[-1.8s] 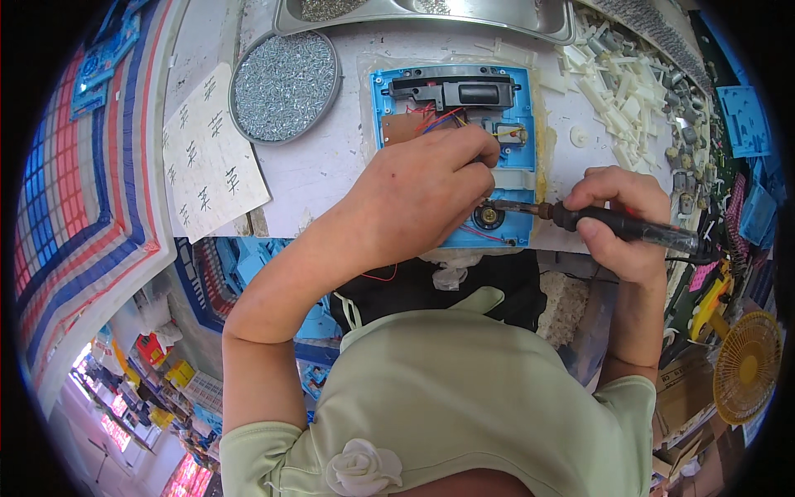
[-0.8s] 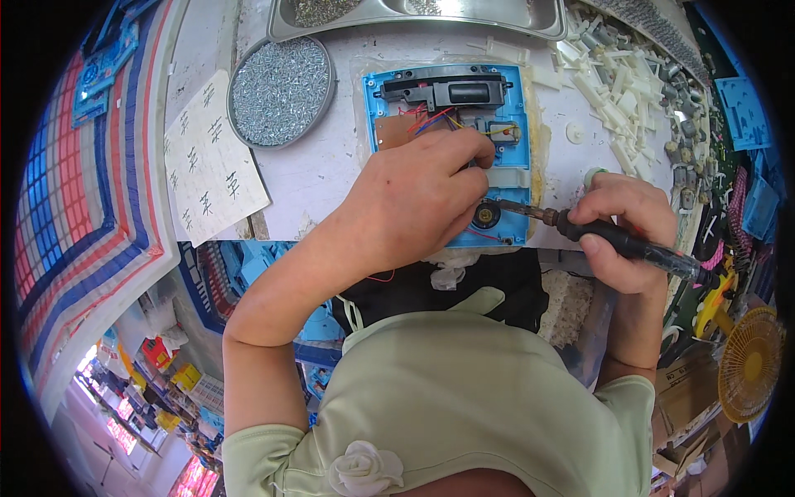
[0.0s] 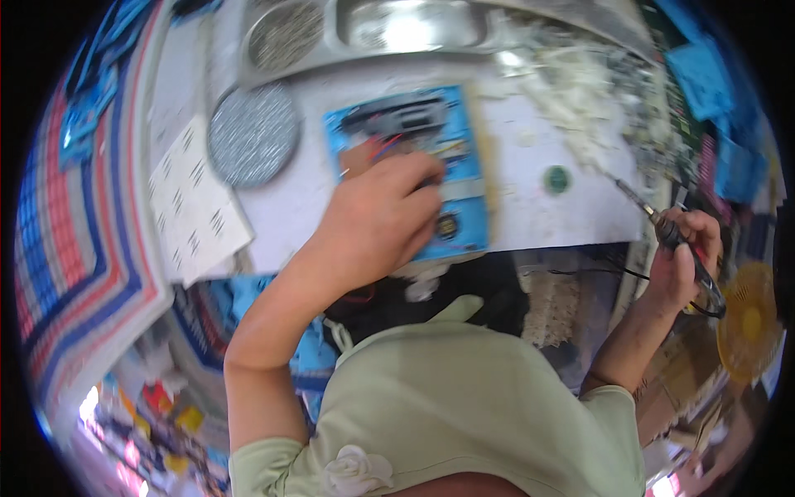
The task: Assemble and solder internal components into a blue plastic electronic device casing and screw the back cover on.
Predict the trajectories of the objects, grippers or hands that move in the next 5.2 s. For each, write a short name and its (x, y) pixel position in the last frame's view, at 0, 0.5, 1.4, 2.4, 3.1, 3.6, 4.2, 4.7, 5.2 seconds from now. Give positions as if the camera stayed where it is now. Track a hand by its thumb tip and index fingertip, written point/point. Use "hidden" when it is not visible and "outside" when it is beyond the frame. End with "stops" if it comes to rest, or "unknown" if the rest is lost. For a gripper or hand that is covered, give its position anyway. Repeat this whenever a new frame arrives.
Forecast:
black soldering iron: (668, 232) (735, 280) (709, 217) stops
blue plastic back cover: (699, 81) (699, 81) (699, 81) (699, 81) (699, 81) (699, 81) (699, 81) (698, 71) (731, 107)
left hand: (421, 218)/(425, 207) (412, 218)/(419, 209) (416, 214)/(429, 186) (419, 192)/(426, 171) (424, 190)/(442, 158) (434, 184)/(445, 156) (420, 151)/(428, 136) (437, 143)/(439, 116) (386, 128)/(381, 77)
right hand: (682, 251)/(688, 214) (741, 284)/(739, 284) (460, 152)/(485, 149) (460, 143)/(483, 143) (474, 146)/(485, 148) (472, 142)/(484, 146) (456, 157)/(467, 150) (683, 94)/(686, 85) unknown

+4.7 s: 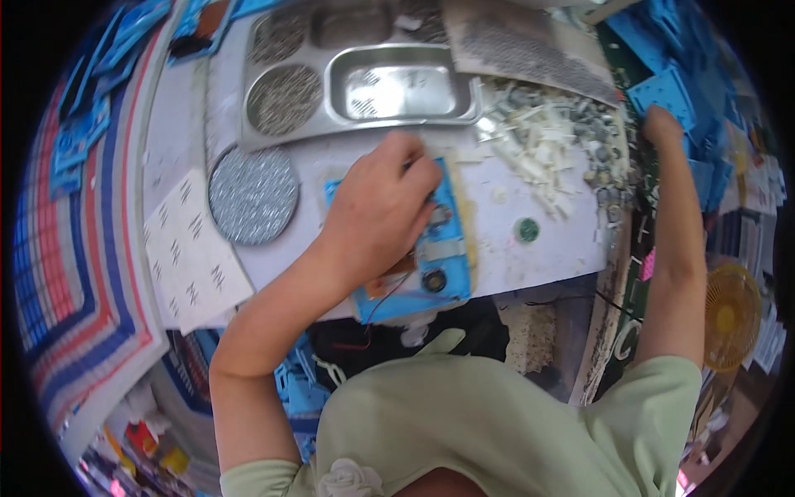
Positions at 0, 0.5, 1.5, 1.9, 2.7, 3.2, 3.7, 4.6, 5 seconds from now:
blue plastic back cover: (662, 99) (686, 149) (405, 232) (397, 234) (397, 241) stops
left hand: (425, 204)/(429, 181) (385, 196)/(385, 153) (392, 270)/(346, 197) (377, 290)/(336, 240) (261, 201)/(254, 201) (314, 217)/(311, 209) (342, 225)/(341, 208) (253, 209)/(248, 204) (340, 249)/(339, 242)
right hand: (647, 124)/(650, 114) (762, 241)/(753, 207) (466, 260)/(467, 206) (457, 271)/(440, 224) (293, 175)/(282, 164) (299, 145)/(310, 133) (448, 151)/(443, 144) (263, 153)/(269, 137) (460, 216)/(464, 215)

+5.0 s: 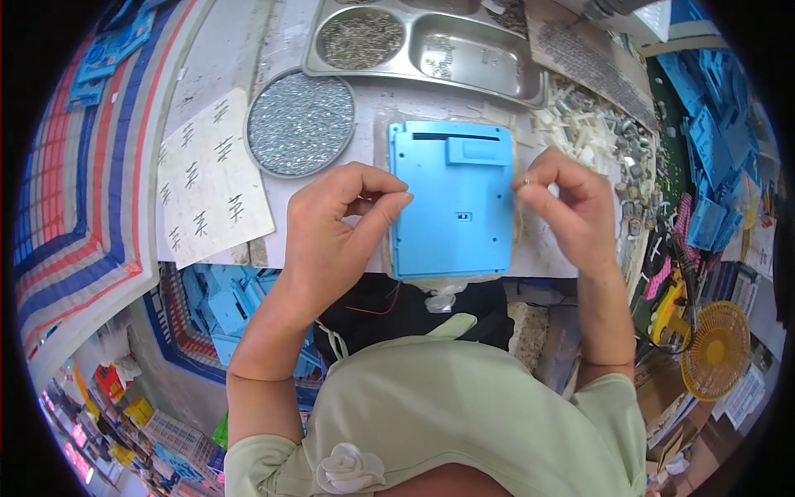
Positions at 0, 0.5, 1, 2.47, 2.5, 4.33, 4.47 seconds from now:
left hand: (393, 194)/(394, 187) (230, 172)/(240, 206) (326, 177)/(319, 182) (431, 236)/(420, 228) (433, 237)/(421, 228) (450, 226)/(459, 221) (448, 206)/(457, 199)
right hand: (521, 187)/(521, 188) (299, 117)/(307, 112) (471, 153)/(477, 142) (506, 245)/(503, 230) (504, 248)/(501, 233) unknown

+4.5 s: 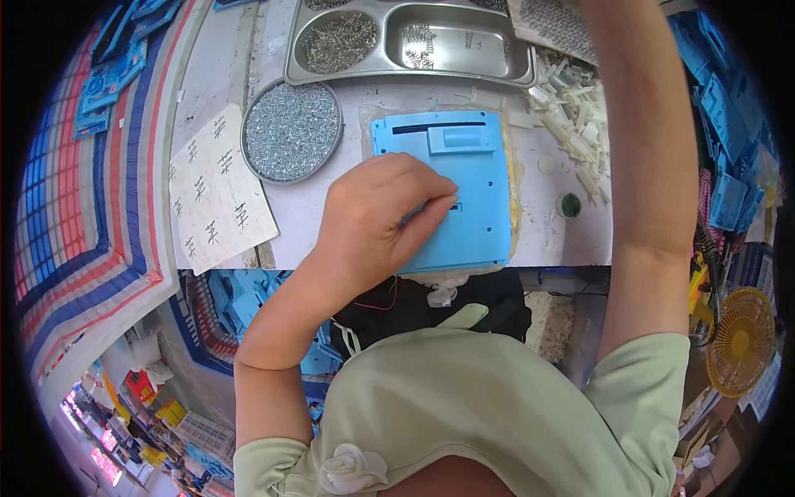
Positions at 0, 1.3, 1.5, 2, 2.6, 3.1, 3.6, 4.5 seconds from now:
grey electric screwdriver: hidden (698, 212) (694, 222) (707, 275) (712, 158) (692, 322) (655, 333) (674, 250)
left hand: (439, 199)/(446, 192) (469, 202)/(469, 194) (486, 229)/(481, 220) (495, 240)/(500, 242) (484, 240)/(490, 232) (487, 247)/(492, 240) (450, 226)/(442, 222) (454, 236)/(447, 226)

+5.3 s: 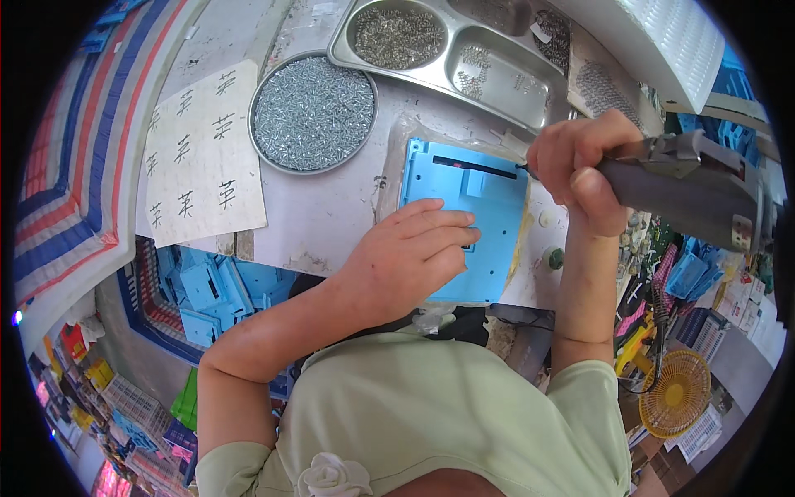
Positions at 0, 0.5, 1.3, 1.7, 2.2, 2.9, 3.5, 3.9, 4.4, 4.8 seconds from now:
grey electric screwdriver: (665, 186) (666, 336) (628, 141) (603, 104) (598, 177) (578, 356) (579, 388) (544, 407) (534, 411) (673, 291)
left hand: (452, 268)/(459, 255) (451, 258)/(453, 241) (324, 133)/(316, 127) (323, 128)/(314, 127) (387, 200)/(381, 191) (369, 241)/(355, 234) (392, 272)/(386, 265) (381, 280)/(391, 264) (364, 235)/(394, 215) (458, 257)/(479, 247)
right hand: (588, 174)/(585, 149) (616, 442)/(638, 341) (493, 117)/(495, 66) (437, 91)/(464, 94) (451, 198)/(463, 141) (434, 403)/(444, 304) (432, 428)/(436, 339) (425, 436)/(437, 365) (423, 418)/(443, 365) (639, 283)/(643, 230)

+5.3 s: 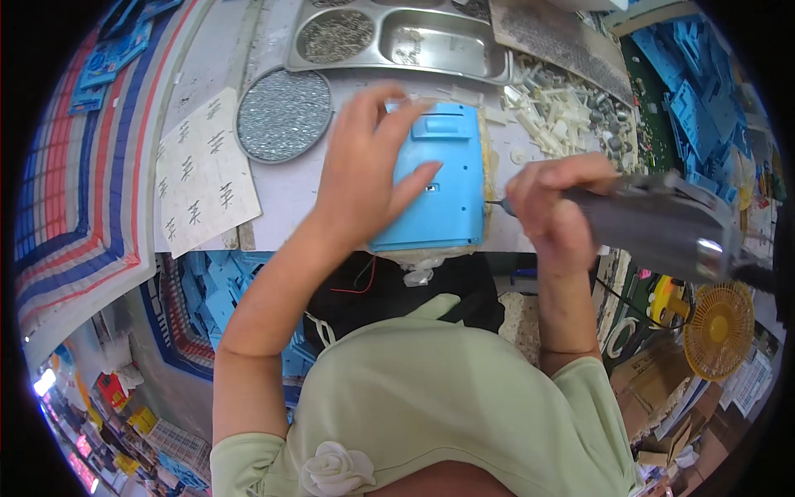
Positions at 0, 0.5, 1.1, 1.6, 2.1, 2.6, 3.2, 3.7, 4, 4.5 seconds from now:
blue plastic back cover: (429, 176) (226, 319) hidden hidden hidden hidden hidden hidden hidden hidden
grey electric screwdriver: (640, 224) (717, 135) (656, 14) outside stops
blue casing with brown circuit board: hidden outside outside (260, 8) (430, 182) (415, 171) stops
left hand: (426, 159)/(430, 130) (231, 337)/(238, 338) outside (238, 106)/(239, 86) (350, 183)/(367, 165) (363, 184)/(369, 161) (430, 291)/(454, 272) (384, 268)/(394, 252) (380, 292)/(376, 292) (370, 250)/(385, 279)
right hand: (552, 216)/(553, 170) (653, 128)/(624, 72) (583, 57)/(594, 3) (496, 88)/(429, 96) (481, 162)/(479, 125) (476, 174)/(475, 145) (504, 252)/(502, 216) (432, 247)/(423, 226) (389, 263)/(387, 248) (390, 260)/(392, 249)

